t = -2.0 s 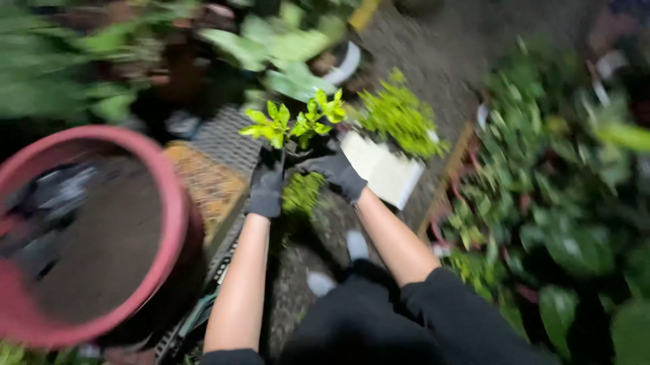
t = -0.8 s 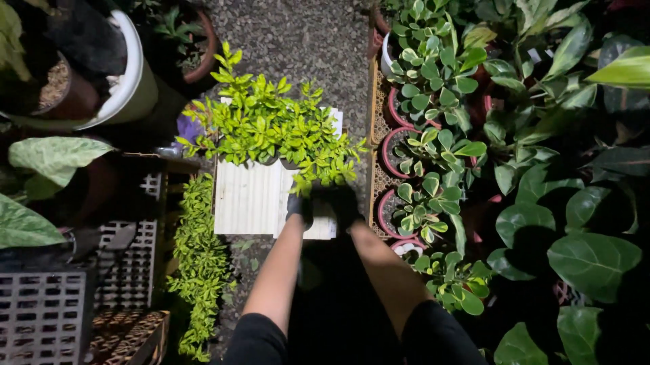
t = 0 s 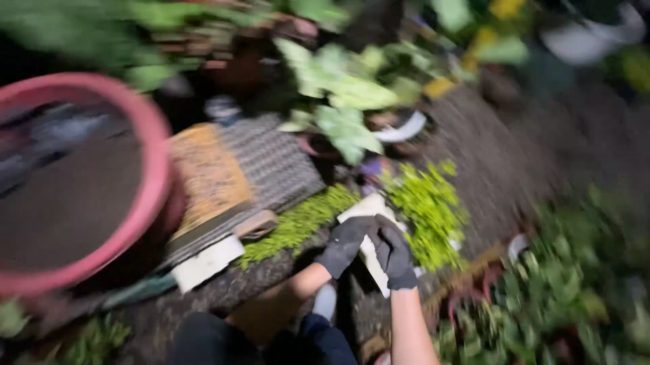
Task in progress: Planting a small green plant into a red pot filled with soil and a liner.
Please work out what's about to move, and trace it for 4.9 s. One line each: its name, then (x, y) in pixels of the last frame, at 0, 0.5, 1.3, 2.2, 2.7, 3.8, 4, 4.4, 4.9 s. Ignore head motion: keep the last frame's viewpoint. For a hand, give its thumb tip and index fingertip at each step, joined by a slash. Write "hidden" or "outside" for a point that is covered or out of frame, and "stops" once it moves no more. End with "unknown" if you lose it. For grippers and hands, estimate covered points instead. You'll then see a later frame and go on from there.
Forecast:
black plastic nursery bag: hidden (203, 196) (203, 196) (203, 196) (209, 203) (310, 251) (299, 236) (318, 234) (317, 228)
left hand: (367, 232)/(375, 224) (255, 192)/(257, 190) (267, 191)/(256, 166) (273, 210)/(273, 209) (266, 211)/(267, 208) (263, 189)/(260, 175) (264, 187)/(263, 178) (280, 199)/(288, 185) (292, 194)/(292, 177)
right hand: (388, 230)/(380, 219) (326, 196)/(316, 182) (253, 202)/(248, 190) (281, 204)/(267, 193) (259, 186)/(248, 168) (301, 228)/(286, 199) (306, 224)/(286, 211) (309, 192)/(309, 182) (301, 177)/(298, 165)

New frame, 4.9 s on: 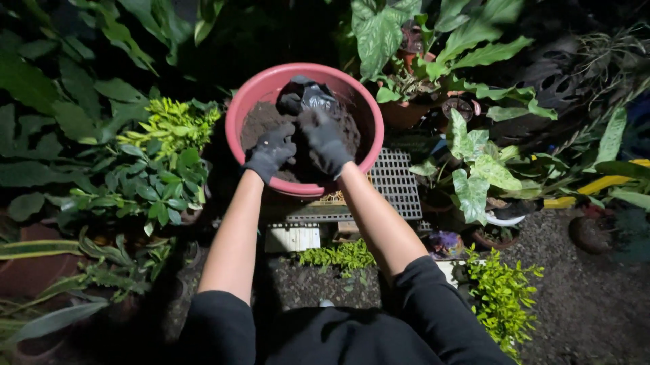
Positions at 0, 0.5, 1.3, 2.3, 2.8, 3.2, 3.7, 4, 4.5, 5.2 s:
black plastic nursery bag: (297, 137) (294, 141) (285, 147) (291, 140) (291, 141) (289, 143) (289, 145) (289, 148) (284, 145) (274, 140)
left hand: (293, 145)/(296, 128) (291, 149)/(289, 144) (289, 146)/(289, 129) (270, 143)/(280, 131) (284, 142)/(285, 133) (278, 139)/(276, 141) (277, 144)/(282, 136) (282, 147)/(284, 134) (277, 136)/(281, 129) (265, 133)/(264, 138)
right hand: (305, 128)/(304, 116) (320, 124)/(319, 109) (314, 134)/(313, 126) (324, 140)/(324, 126) (306, 174)/(300, 165) (324, 133)/(323, 125) (301, 183)/(289, 163) (310, 154)/(307, 144) (297, 140)/(286, 123) (289, 171)/(283, 161)

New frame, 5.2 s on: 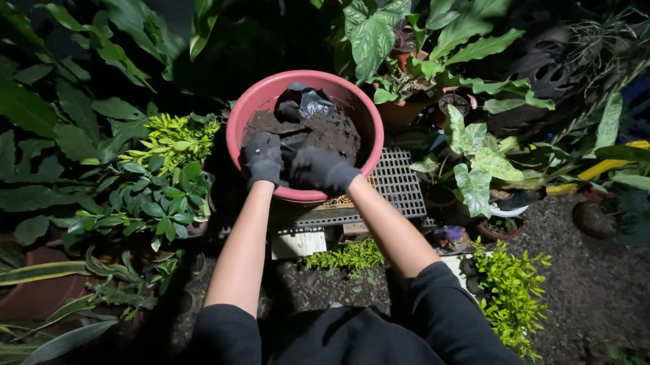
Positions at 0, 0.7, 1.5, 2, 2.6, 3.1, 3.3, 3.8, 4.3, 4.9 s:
black plastic nursery bag: (291, 142) (297, 140) (294, 143) (294, 153) (291, 154) (293, 156) (291, 157) (292, 158) (291, 157) (294, 163)
left hand: (276, 137)/(275, 142) (287, 138)/(281, 140) (286, 142)/(285, 128) (283, 148)/(284, 144) (277, 139)/(274, 134) (278, 152)/(277, 151) (284, 152)/(283, 142) (280, 149)/(280, 137) (283, 150)/(279, 134) (285, 149)/(282, 142)
right hand: (302, 173)/(296, 163) (327, 152)/(323, 148) (308, 138)/(301, 133) (315, 150)/(309, 139) (312, 144)/(310, 122) (304, 177)/(305, 169) (313, 183)/(306, 176) (313, 135)/(310, 122) (305, 148)/(309, 141) (310, 184)/(303, 177)

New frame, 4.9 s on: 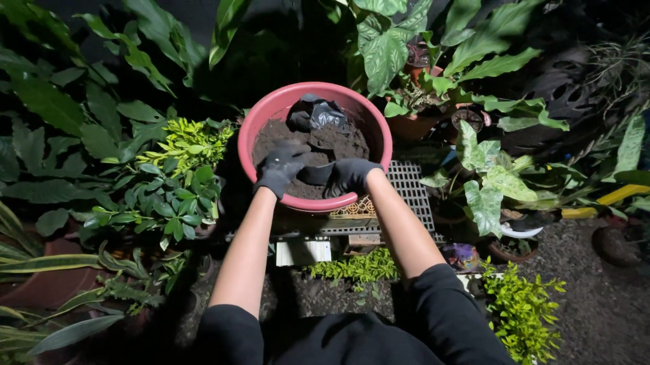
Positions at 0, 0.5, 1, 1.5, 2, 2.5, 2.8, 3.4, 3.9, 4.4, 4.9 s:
left hand: (308, 153)/(305, 147) (306, 161)/(307, 143) (300, 156)/(301, 141) (301, 152)/(291, 152) (310, 164)/(304, 155) (300, 157)/(306, 144) (304, 160)/(305, 138) (296, 148)/(291, 134) (304, 154)/(298, 144) (302, 158)/(296, 144) (309, 161)/(301, 158)
right hand: (330, 188)/(324, 182) (340, 157)/(338, 149) (327, 140)/(330, 132) (327, 149)/(331, 143) (326, 190)/(325, 181) (332, 194)/(324, 186) (336, 167)/(334, 161) (334, 142)/(335, 132) (330, 168)/(314, 148) (340, 157)/(339, 152) (338, 150)/(342, 148)

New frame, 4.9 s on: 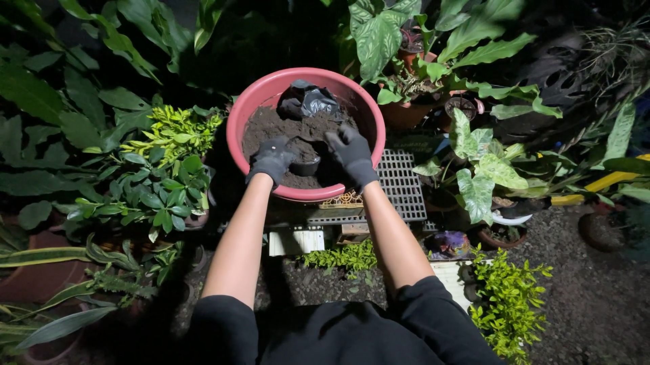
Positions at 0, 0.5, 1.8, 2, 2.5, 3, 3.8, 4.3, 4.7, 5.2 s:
left hand: (297, 149)/(288, 146) (296, 142)/(294, 144) (287, 153)/(288, 148) (277, 135)/(281, 151) (287, 149)/(277, 139) (291, 153)/(284, 141) (249, 129)/(241, 120) (252, 131)/(248, 123) (281, 138)/(281, 131) (298, 151)/(292, 161)
right hand: (325, 137)/(330, 135) (343, 130)/(347, 129) (322, 148)/(328, 151) (326, 139)/(329, 147) (320, 148)/(334, 158) (327, 141)/(328, 147) (266, 174)/(270, 167) (287, 167)/(279, 165) (313, 149)/(305, 138) (324, 149)/(333, 152)

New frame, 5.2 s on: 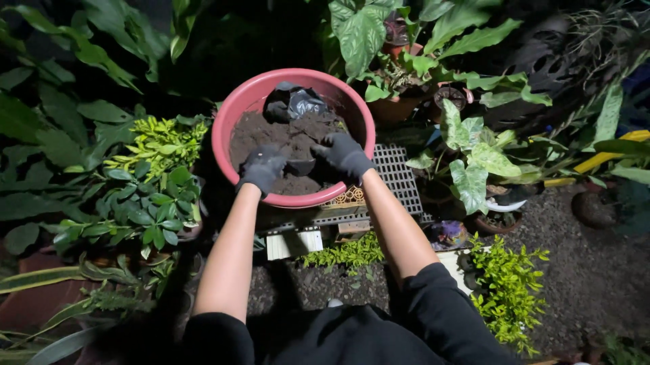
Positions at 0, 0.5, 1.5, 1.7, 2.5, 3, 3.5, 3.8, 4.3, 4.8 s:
black plastic nursery bag: (301, 160) (300, 165) (298, 157) (298, 157) (287, 162) (284, 161) (286, 166) (292, 166) (295, 166) (299, 166)
left hand: (287, 151)/(282, 162) (279, 153)/(286, 146) (280, 144)/(281, 153) (274, 164)/(272, 130) (289, 146)/(282, 140) (277, 147)/(273, 139) (280, 151)/(275, 149) (286, 157)/(279, 146) (287, 157)/(280, 142) (288, 141)/(286, 137)
right hand: (313, 149)/(323, 151) (314, 145)/(326, 156) (314, 134)/(307, 129) (313, 126)/(302, 118) (303, 155)/(295, 136) (304, 156)/(295, 145) (294, 155)/(294, 147) (300, 144)/(291, 143) (308, 155)/(303, 142) (311, 141)/(308, 143)

